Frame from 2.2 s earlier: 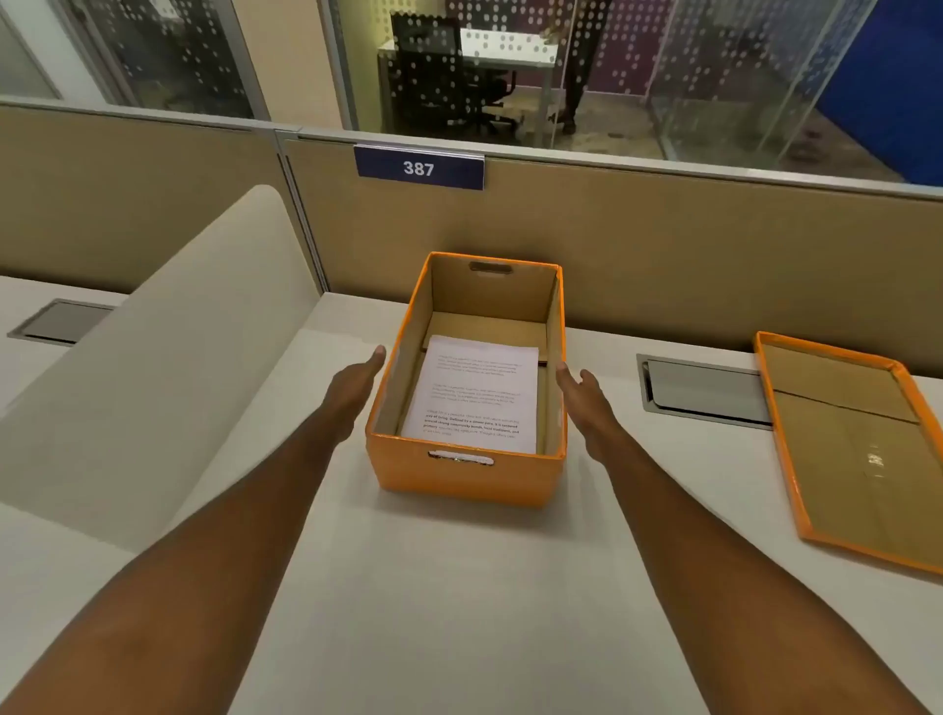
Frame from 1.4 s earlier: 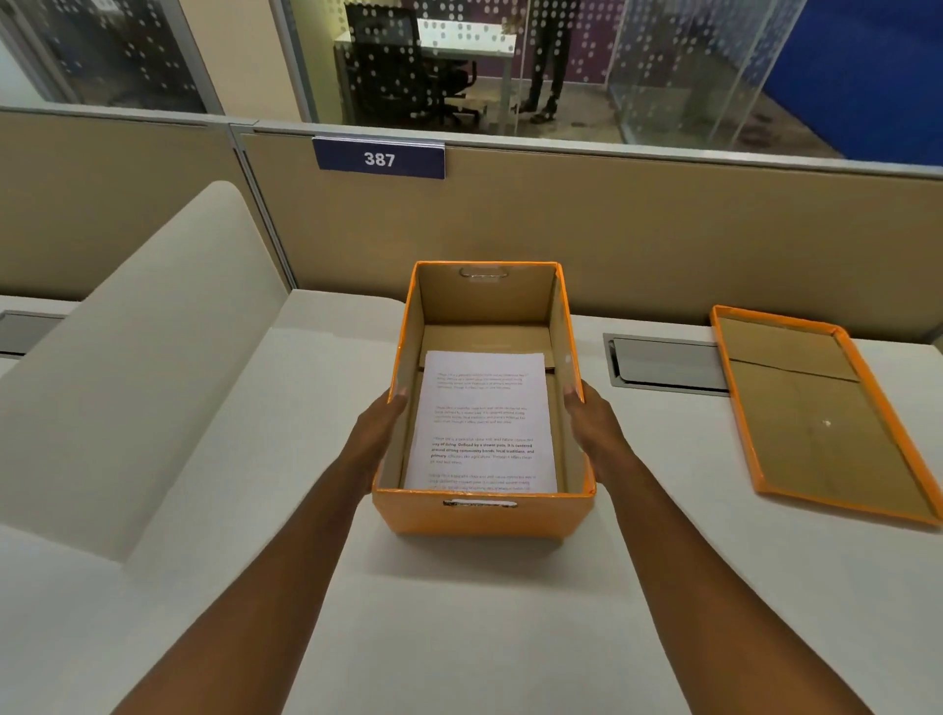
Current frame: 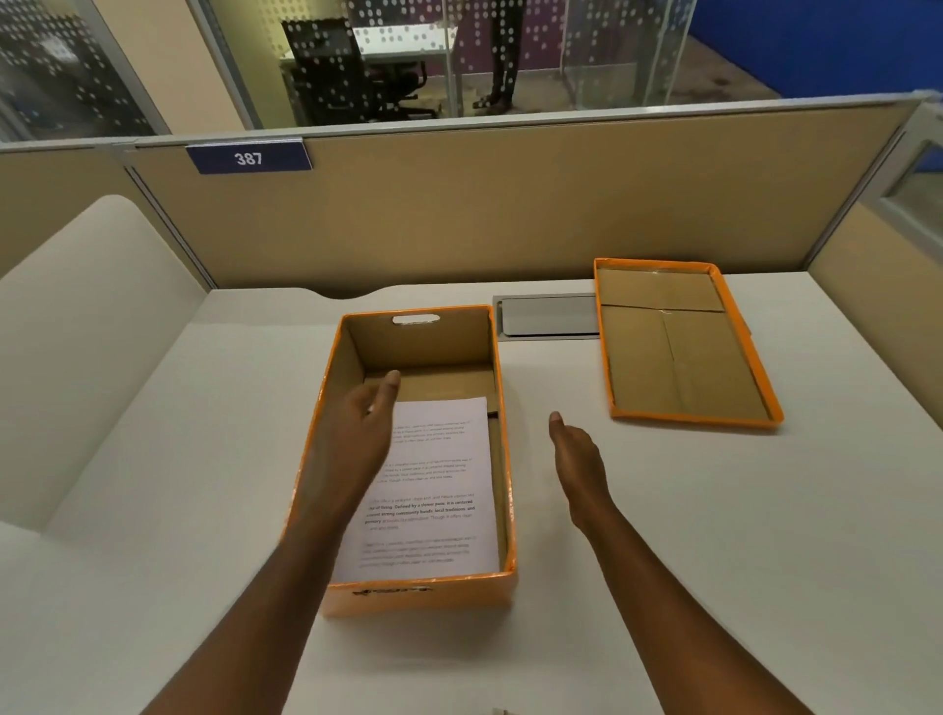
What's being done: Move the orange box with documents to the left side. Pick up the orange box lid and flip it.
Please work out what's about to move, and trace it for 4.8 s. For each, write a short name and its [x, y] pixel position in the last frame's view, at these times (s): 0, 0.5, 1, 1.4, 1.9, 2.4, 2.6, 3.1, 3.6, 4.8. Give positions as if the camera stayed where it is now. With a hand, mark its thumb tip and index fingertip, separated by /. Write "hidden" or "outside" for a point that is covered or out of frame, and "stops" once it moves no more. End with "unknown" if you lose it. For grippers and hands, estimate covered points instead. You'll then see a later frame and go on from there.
orange box lid: [681, 342] [681, 342] [669, 343] [663, 347] [644, 364] [642, 365] [643, 353] [623, 264] [497, 223] [421, 416]
left hand: [396, 373]/[402, 400] [596, 348]/[594, 373] [603, 348]/[599, 369] [612, 361]/[608, 373] [579, 367]/[586, 377] [542, 382]/[555, 396] [540, 388]/[539, 398] [582, 263]/[587, 300] [534, 282]/[528, 296] [298, 429]/[299, 408]
right hand: [556, 415]/[553, 431] [657, 361]/[667, 374] [739, 358]/[766, 367] [745, 366]/[759, 374] [730, 376]/[744, 385] [752, 386]/[776, 387] [785, 358]/[766, 344] [653, 301]/[701, 225] [468, 361]/[520, 284] [513, 460]/[525, 463]

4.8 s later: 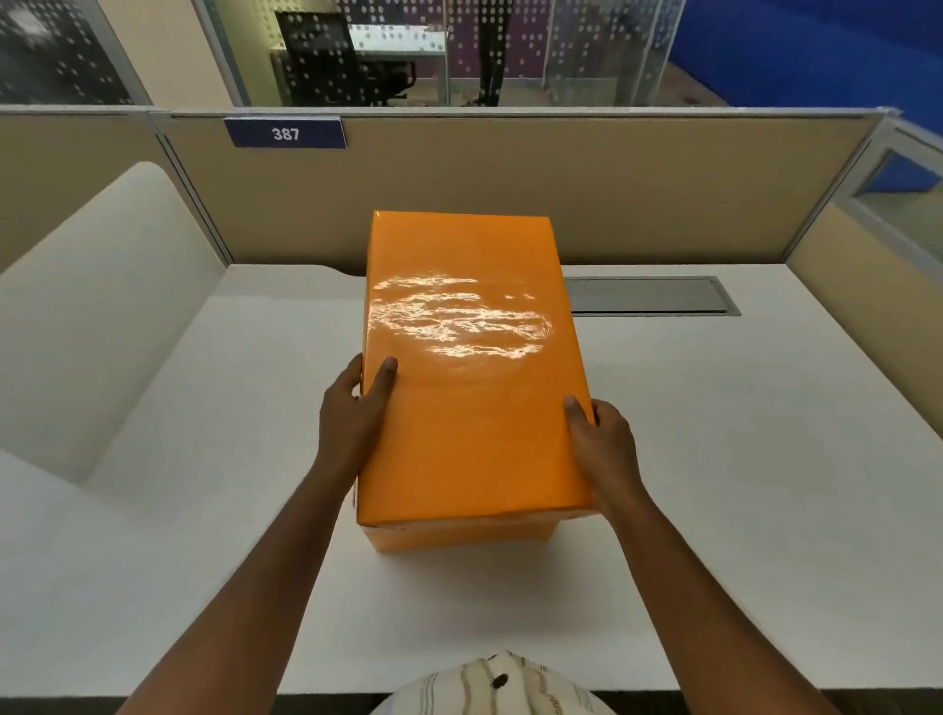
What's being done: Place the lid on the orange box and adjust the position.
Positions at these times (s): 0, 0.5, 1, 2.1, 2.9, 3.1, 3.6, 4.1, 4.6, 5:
orange cardboard box with documents: [466, 535] [466, 535] [466, 535] [466, 535] [466, 535] [466, 535] [466, 535] [466, 535] [471, 522] [440, 498]
orange box lid: [470, 369] [460, 378] [457, 373] [455, 389] [464, 399] [465, 400] [464, 392] [461, 381] [463, 383] [437, 363]
left hand: [389, 359]/[376, 348] [381, 385]/[359, 363] [382, 370]/[371, 352] [395, 380]/[349, 362] [396, 293]/[379, 280] [394, 295]/[379, 281] [384, 287]/[368, 283] [345, 395]/[347, 394] [360, 434]/[372, 420] [341, 408]/[337, 392]
right hand: [572, 392]/[575, 401] [555, 412]/[559, 417] [545, 396]/[553, 407] [519, 396]/[550, 378] [500, 292]/[517, 277] [502, 293]/[519, 278] [531, 281]/[536, 282] [568, 388]/[559, 386] [562, 423]/[558, 402] [531, 403]/[529, 385]

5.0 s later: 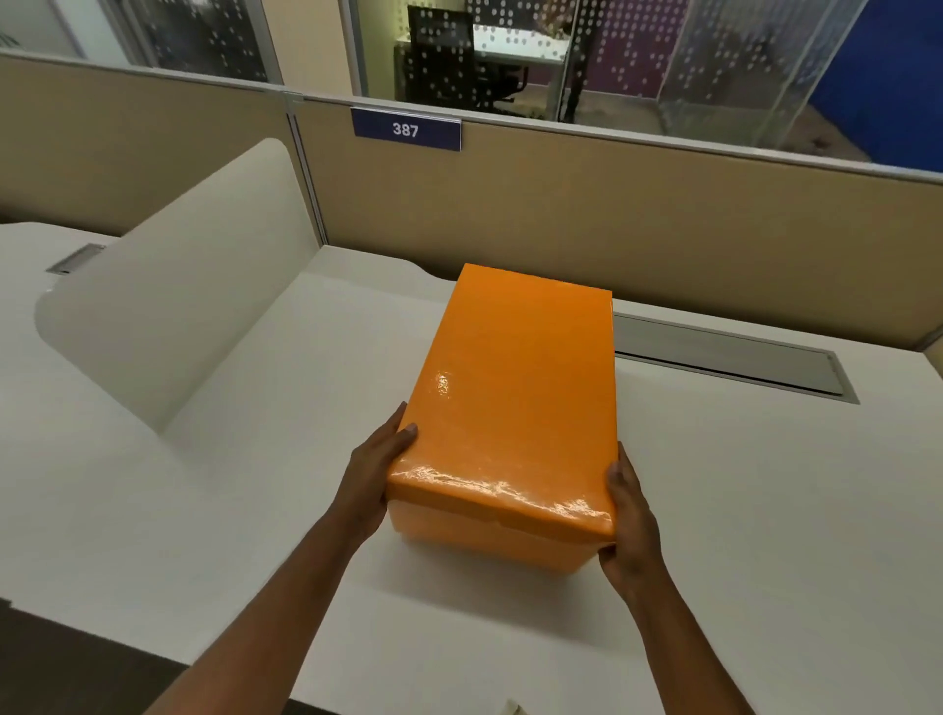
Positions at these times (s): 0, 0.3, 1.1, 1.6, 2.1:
orange cardboard box with documents: [494, 541] [417, 446] [309, 341] [290, 341] [286, 341]
orange box lid: [519, 398] [452, 319] [335, 248] [319, 248] [311, 245]
left hand: [414, 426]/[411, 405] [334, 327]/[352, 324] [237, 266]/[250, 261] [198, 269]/[224, 274] [197, 272]/[213, 297]
right hand: [615, 467]/[614, 443] [528, 377]/[533, 363] [386, 282]/[402, 277] [363, 285]/[383, 280] [351, 280]/[376, 277]

